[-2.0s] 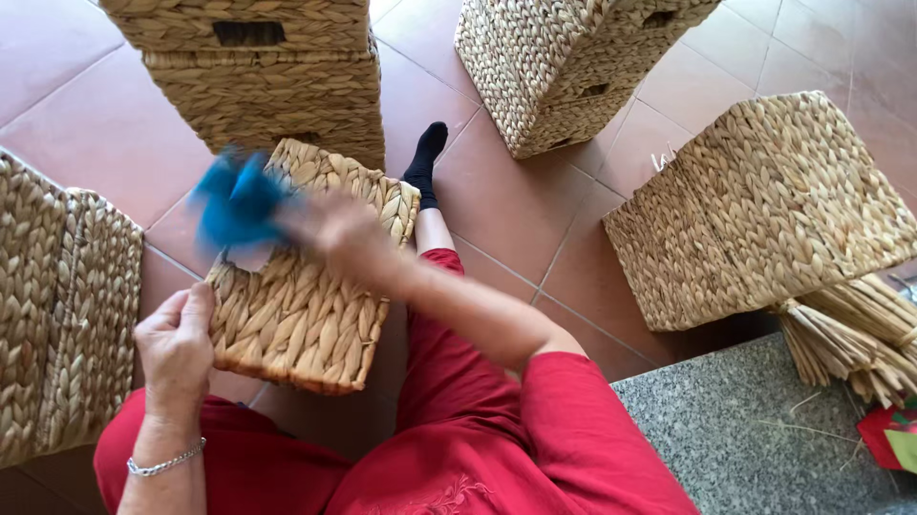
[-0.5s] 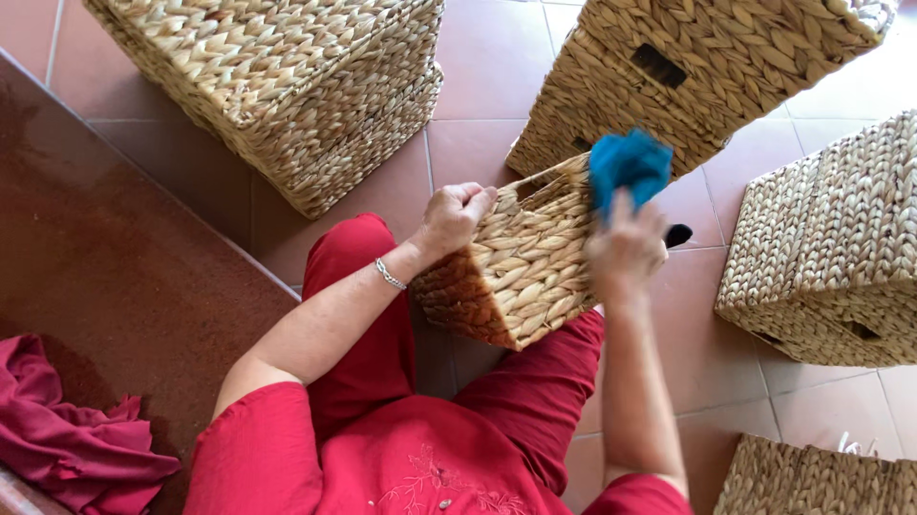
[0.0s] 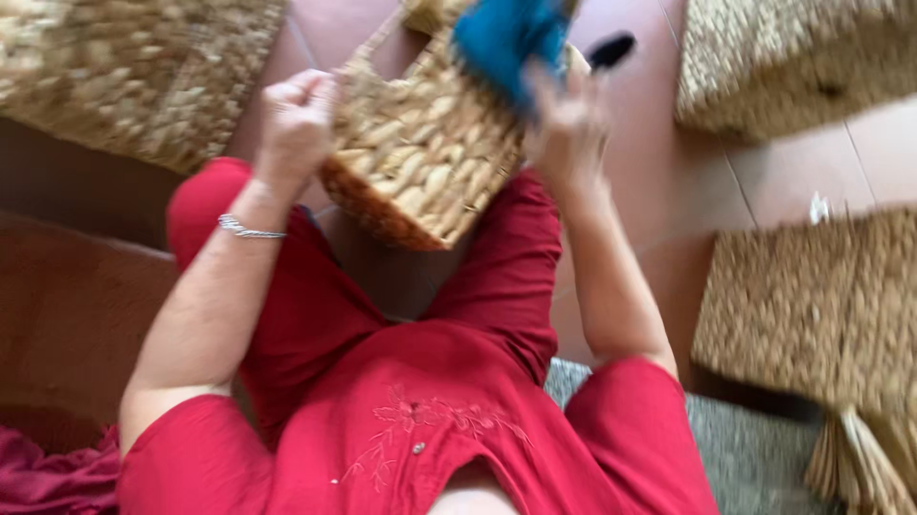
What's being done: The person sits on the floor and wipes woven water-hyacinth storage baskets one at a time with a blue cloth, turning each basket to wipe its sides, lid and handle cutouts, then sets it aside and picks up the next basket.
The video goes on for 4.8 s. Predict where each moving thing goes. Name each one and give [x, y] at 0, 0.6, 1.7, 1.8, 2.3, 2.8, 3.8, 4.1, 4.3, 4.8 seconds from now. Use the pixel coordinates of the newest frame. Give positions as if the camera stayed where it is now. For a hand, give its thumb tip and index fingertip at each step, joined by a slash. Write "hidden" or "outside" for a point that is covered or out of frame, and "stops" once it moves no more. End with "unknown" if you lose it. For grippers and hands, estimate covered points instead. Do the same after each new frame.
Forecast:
woven water-hyacinth basket: [423, 143] [495, 145] [520, 25] outside [572, 2] outside outside outside outside outside
blue cloth: [509, 43] [455, 58] outside [468, 86] outside outside outside outside outside outside
left hand: [335, 83]/[347, 99] [381, 83]/[392, 97] outside outside outside outside outside outside outside outside
right hand: [535, 102]/[530, 61] [512, 119]/[493, 84] [558, 111]/[552, 34] [548, 162]/[521, 106] [692, 40]/outside [706, 21]/outside outside [807, 9]/outside [807, 18]/outside outside

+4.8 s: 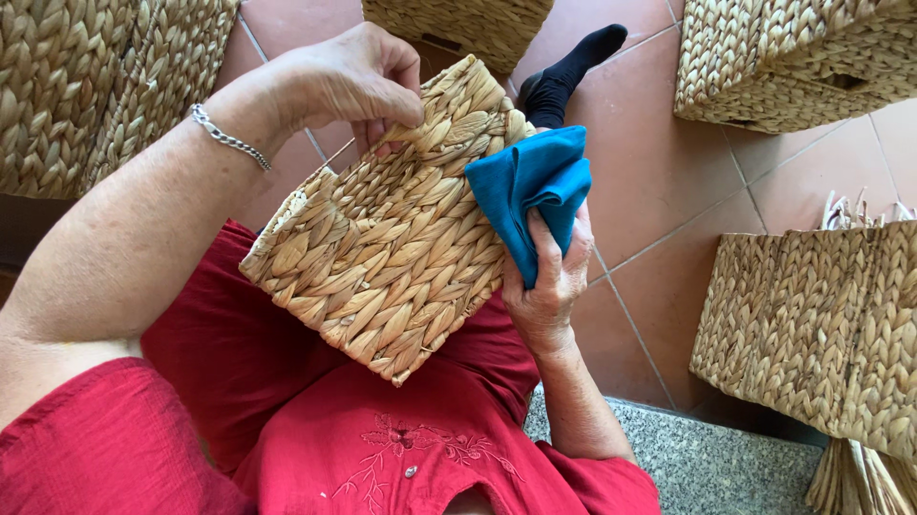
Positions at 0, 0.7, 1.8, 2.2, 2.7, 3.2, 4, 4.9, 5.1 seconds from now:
woven water-hyacinth basket: [391, 236] [375, 171] [365, 70] [337, 101] [324, 115] [371, 101] [335, 144] [336, 127] [318, 124]
blue cloth: [533, 186] [523, 110] [276, 120] outside outside [399, 62] [347, 116] [261, 176] [431, 22]
left hand: [415, 120]/[404, 112] [388, 20]/[386, 33] outside outside outside [258, 44]/[266, 84] [213, 161]/[224, 162] [204, 139]/[212, 164] [198, 125]/[204, 142]
right hand: [512, 239]/[532, 211] [503, 182]/[523, 137] [345, 192]/[315, 155] [457, 20]/outside [432, 51]/[417, 5] [414, 139]/[420, 102] [372, 181]/[356, 159] [321, 203]/[295, 195] [439, 78]/[436, 47]

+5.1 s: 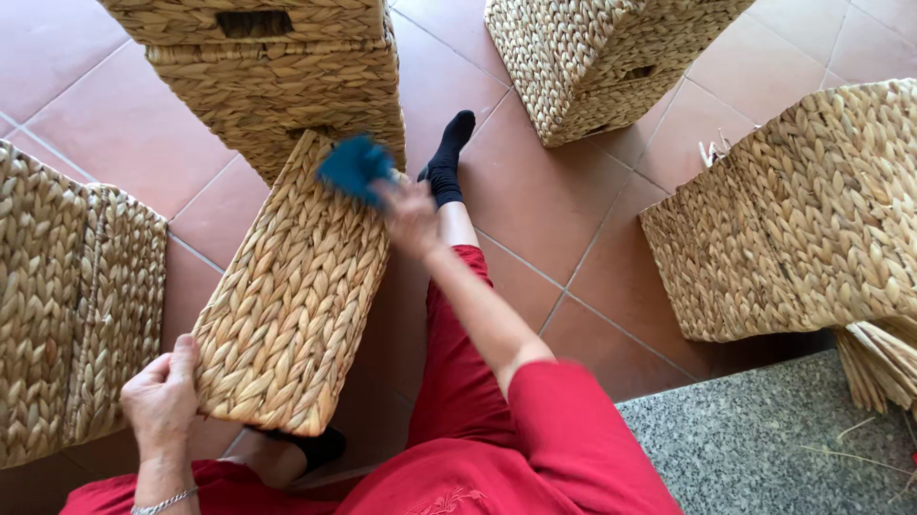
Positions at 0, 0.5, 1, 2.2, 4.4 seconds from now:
woven water-hyacinth basket: [294, 289] [306, 286] [305, 290] [306, 309] [285, 285]
blue cloth: [357, 169] [262, 334] [249, 375] [345, 168] hidden
left hand: [187, 340]/[196, 353] [200, 354]/[203, 369] [195, 360]/[212, 381] [213, 364]/[219, 387] [155, 331]/[165, 372]
right hand: [382, 206]/[369, 184] [322, 328]/[298, 332] [308, 379]/[288, 376] [376, 211]/[357, 186] unknown

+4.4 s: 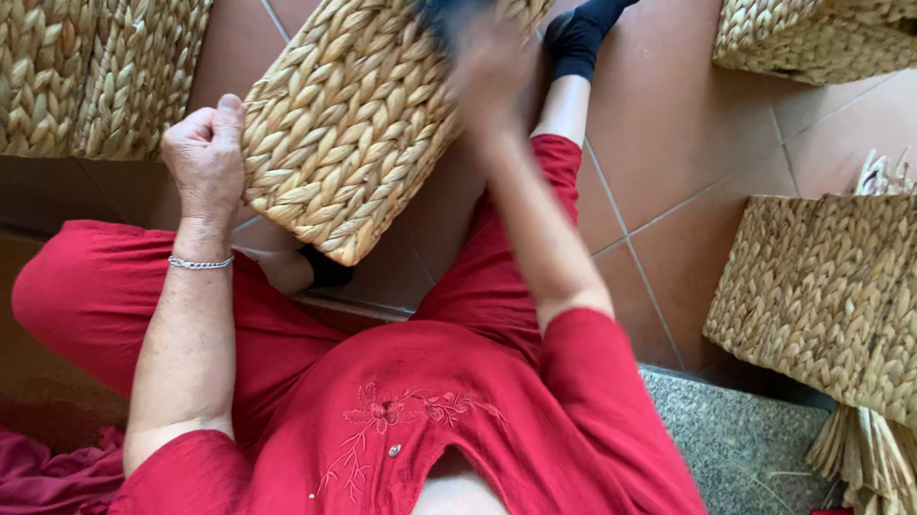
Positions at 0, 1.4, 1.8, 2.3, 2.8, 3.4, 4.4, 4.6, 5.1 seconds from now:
woven water-hyacinth basket: [365, 107] [364, 80] [366, 69] [375, 53] [390, 59] [377, 59] [440, 94] [429, 99] [465, 48]
blue cloth: hidden outside [268, 194] [303, 43] outside outside outside [649, 20] [452, 62]
left hand: [233, 97]/[233, 142] [201, 68]/[208, 115] [191, 64]/[195, 113] [186, 47]/[200, 105] [224, 63]/[232, 115] [211, 46]/[223, 93] [365, 37]/[363, 44] [307, 38]/[303, 70] outside/[293, 5]

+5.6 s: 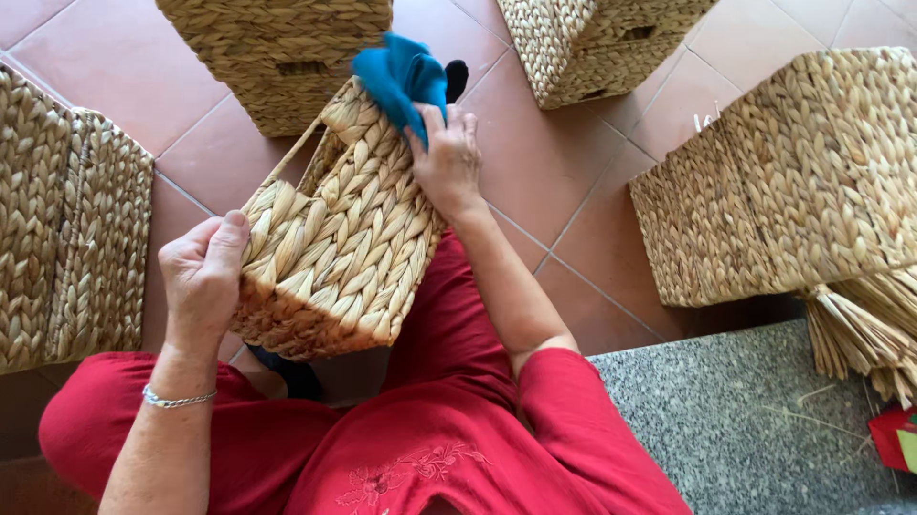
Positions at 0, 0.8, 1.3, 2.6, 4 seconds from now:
woven water-hyacinth basket: [341, 236] [320, 217] [328, 214] [312, 198] [285, 192]
blue cloth: [400, 82] [384, 75] [375, 49] [377, 47] [379, 56]
left hand: [236, 219]/[256, 235] [202, 191]/[223, 221] [208, 189]/[217, 230] [180, 174]/[185, 224] [142, 182]/[156, 223]
right hand: [409, 131]/[413, 108] [399, 134]/[394, 107] [405, 104]/[395, 76] [400, 95]/[400, 73] [399, 107]/[389, 87]

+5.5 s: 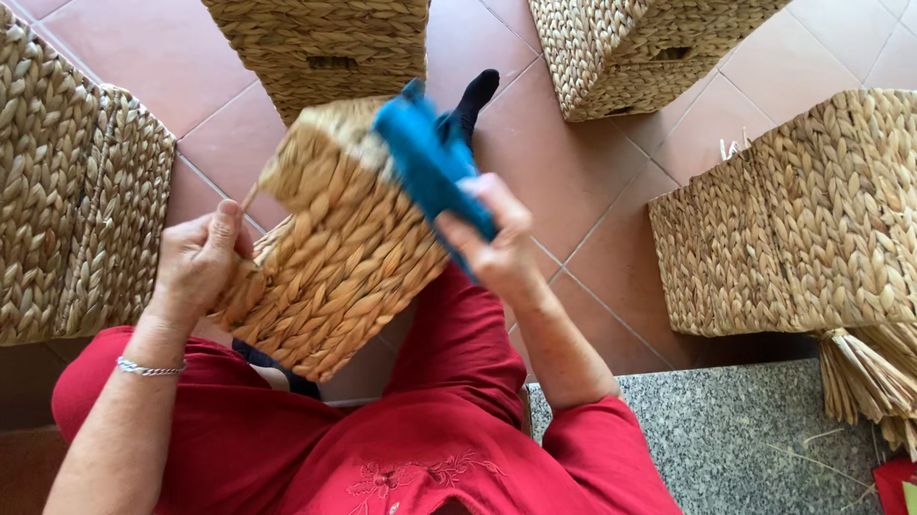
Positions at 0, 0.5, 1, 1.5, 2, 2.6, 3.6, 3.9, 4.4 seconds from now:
woven water-hyacinth basket: [337, 240] [320, 243] [318, 236] [326, 227] [308, 237] [306, 240] [249, 228] [241, 230] [270, 254]
blue cloth: [430, 164] [446, 152] [294, 180] [270, 205] [424, 138] [442, 134] [451, 153] [418, 173] [418, 157]
left hand: [234, 206]/[252, 247] [219, 186]/[239, 235] [206, 187]/[214, 220] [242, 161]/[237, 181] [208, 178]/[206, 219] [165, 206]/[181, 237] [51, 249]/[87, 225] [24, 263]/[67, 225] [107, 301]/[150, 286]
right hand: [444, 213]/[451, 191] [442, 178]/[450, 159] [359, 228]/[333, 206] [334, 261]/[313, 234] [422, 170]/[421, 156] [435, 168]/[439, 150] [454, 151]/[450, 143] [421, 157]/[413, 154] [410, 162]/[420, 151]

